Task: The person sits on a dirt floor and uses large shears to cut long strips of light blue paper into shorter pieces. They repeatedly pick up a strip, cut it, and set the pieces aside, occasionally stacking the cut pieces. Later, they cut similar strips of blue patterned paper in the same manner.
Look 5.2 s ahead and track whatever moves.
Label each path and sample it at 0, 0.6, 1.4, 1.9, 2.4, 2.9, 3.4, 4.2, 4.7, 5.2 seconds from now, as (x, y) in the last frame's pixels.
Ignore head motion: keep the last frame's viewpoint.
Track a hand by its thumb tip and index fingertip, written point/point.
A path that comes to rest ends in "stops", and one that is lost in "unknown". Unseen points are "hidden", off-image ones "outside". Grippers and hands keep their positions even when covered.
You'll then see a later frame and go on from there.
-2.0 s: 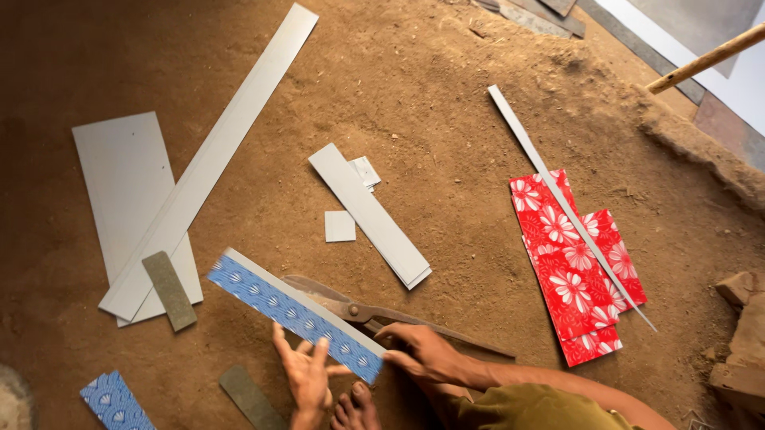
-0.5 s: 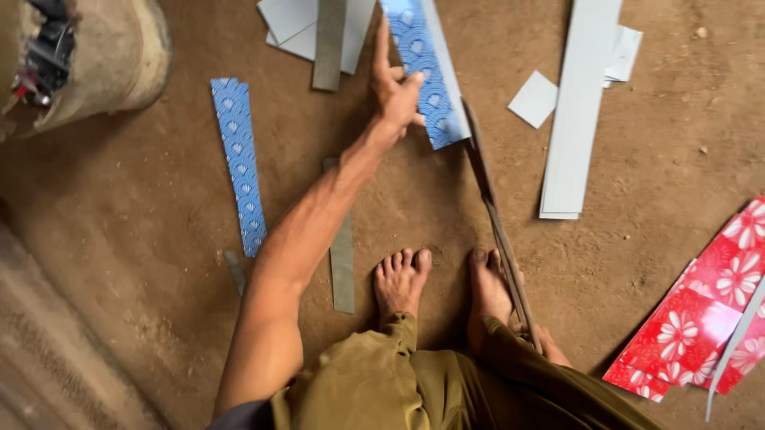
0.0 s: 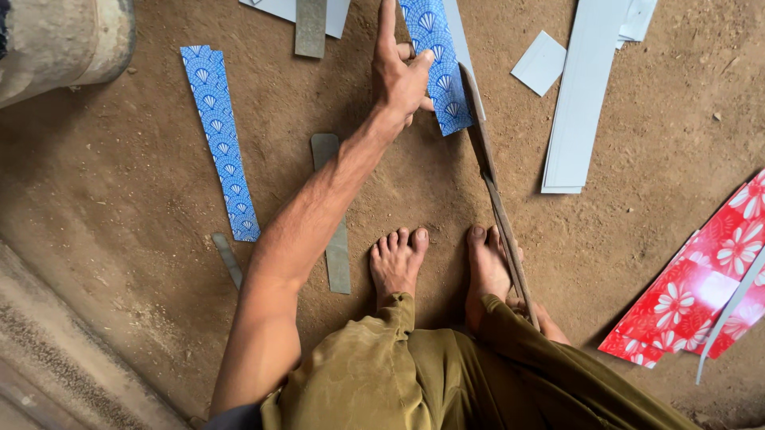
large metal shears: (488, 176) (483, 180) (476, 190) (476, 190) (474, 199) (472, 174) (459, 144) (468, 154) stops
blue patterned strip: (435, 50) (433, 53) (427, 82) (433, 113) (448, 156) (444, 144) (446, 147) (314, 118) (309, 123) (427, 171)
light blue strip: (459, 42) (458, 45) (455, 59) (460, 91) (477, 134) (476, 130) (477, 131) (331, 128) (326, 133) (315, 141)
light blue strip: (583, 84) (583, 84) (583, 84) (583, 84) (583, 84) (583, 84) (583, 84) (590, 98) (586, 128) (457, 179)
left hand: (428, 53)/outside (423, 56)/outside (434, 118)/(397, 60) (448, 165)/(412, 110) (453, 187)/(419, 134) (436, 133)/(397, 76) (438, 136)/(401, 81) (334, 143)/(297, 109) (310, 137)/(292, 124) (423, 179)/(417, 163)
right hand: (515, 331)/(512, 307) (512, 311)/(512, 311) (509, 307)/(512, 314) (508, 314)/(509, 316) (506, 316)/(511, 307) (506, 305)/(511, 313) (503, 287)/(506, 283) (546, 146)/(591, 115) (561, 169)/(567, 159) (459, 223)/(458, 202)

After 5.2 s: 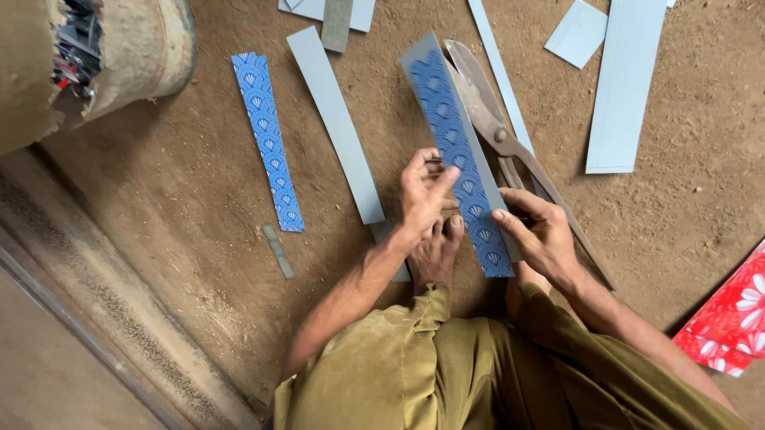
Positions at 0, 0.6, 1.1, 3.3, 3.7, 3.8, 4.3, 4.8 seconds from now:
large metal shears: (502, 137) (502, 137) (502, 137) (538, 159) (536, 162) (532, 163) (520, 166) (522, 172)
blue patterned strip: (459, 161) (463, 134) (468, 135) (481, 87) (482, 88) (479, 87) (464, 88) (464, 91)
light blue strip: (482, 161) (474, 135) (471, 136) (499, 76) (500, 76) (500, 73) (481, 60) (482, 67)
left hand: (456, 170)/(449, 154) (464, 174)/(436, 137) (482, 190)/(449, 147) (454, 60)/(430, 46) (456, 56)/(443, 54) (455, 56)/(444, 55) (450, 87)/(410, 44) (471, 128)/(429, 73)
right hand: (495, 215)/(494, 193) (495, 257)/(497, 185) (500, 252)/(500, 182) (591, 308)/(579, 301) (580, 310)/(589, 295) (576, 313)/(579, 299) (567, 312)/(572, 301) (563, 303)/(568, 310)

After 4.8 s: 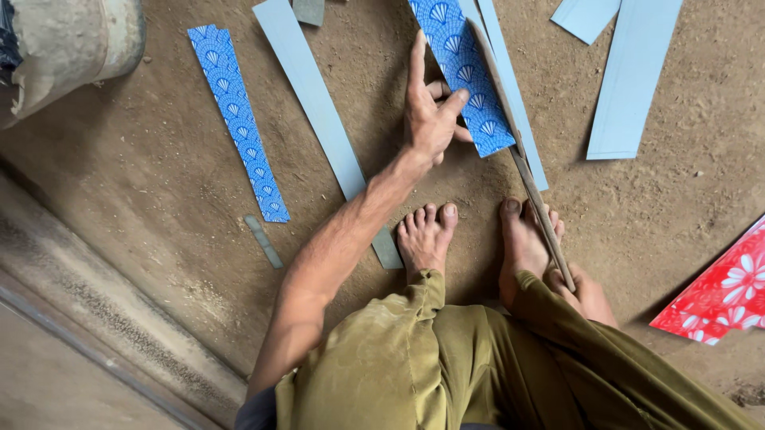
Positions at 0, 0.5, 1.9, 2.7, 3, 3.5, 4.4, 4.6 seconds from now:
large metal shears: (516, 146) (522, 168) (497, 121) (533, 144) stops
blue patterned strip: (459, 60) (467, 87) (430, 101) (315, 105) (313, 106) (314, 107) (412, 131) (323, 103)
light blue strip: (485, 42) (489, 66) (434, 107) (319, 110) (319, 109) (314, 113) (424, 130) (335, 103)
light blue strip: (635, 69) (635, 69) (635, 69) (616, 69) (619, 68) (610, 60) (470, 117) (491, 108)
light blue strip: hidden hidden hidden hidden (594, 93) (661, 57) (650, 61) (650, 61)
left hand: (466, 102)/(421, 39) (481, 140)/(440, 84) (427, 114)/(371, 54) (333, 130)/(287, 100) (333, 132)/(294, 106) (318, 125)/(306, 109) (401, 138)/(393, 111) (327, 110)/(308, 86)
right hand: (553, 277)/(557, 282) (548, 276)/(553, 286) (532, 265)/(548, 268) (599, 96)/(650, 83) (623, 93)/(666, 76) (646, 97)/(645, 101) (518, 196)/(517, 183) (530, 185)/(529, 172)

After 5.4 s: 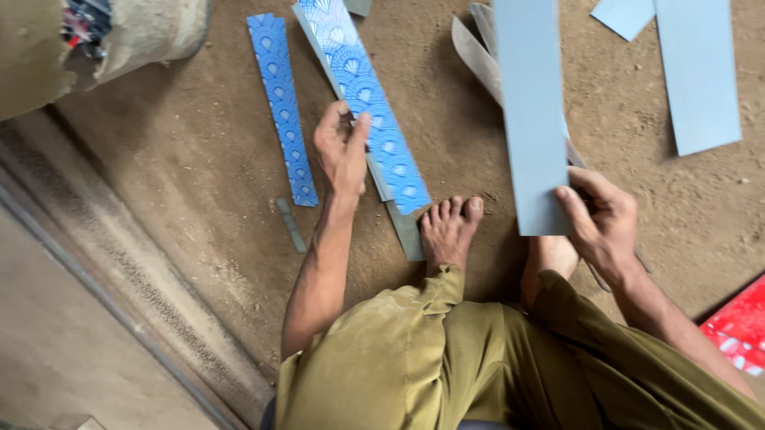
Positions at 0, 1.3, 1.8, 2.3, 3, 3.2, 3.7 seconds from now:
large metal shears: (569, 148) (569, 148) (524, 114) (555, 138) (549, 139) (546, 137) (544, 147)
blue patterned strip: (368, 105) (486, 114) (435, 36) (462, 41) (498, 47) (495, 47) (490, 62)
light blue strip: (533, 107) (511, 110) (465, 25) (493, 26) (533, 28) (529, 31) (520, 52)
left hand: (375, 119)/(371, 109) (496, 175)/(466, 127) (401, 8)/outside unknown
right hand: (560, 191)/(561, 172) (516, 243)/(522, 165) (609, 255)/(631, 250) (619, 287)/(600, 296) (592, 299)/(598, 287) (585, 295)/(588, 295) (580, 304)/(583, 297)

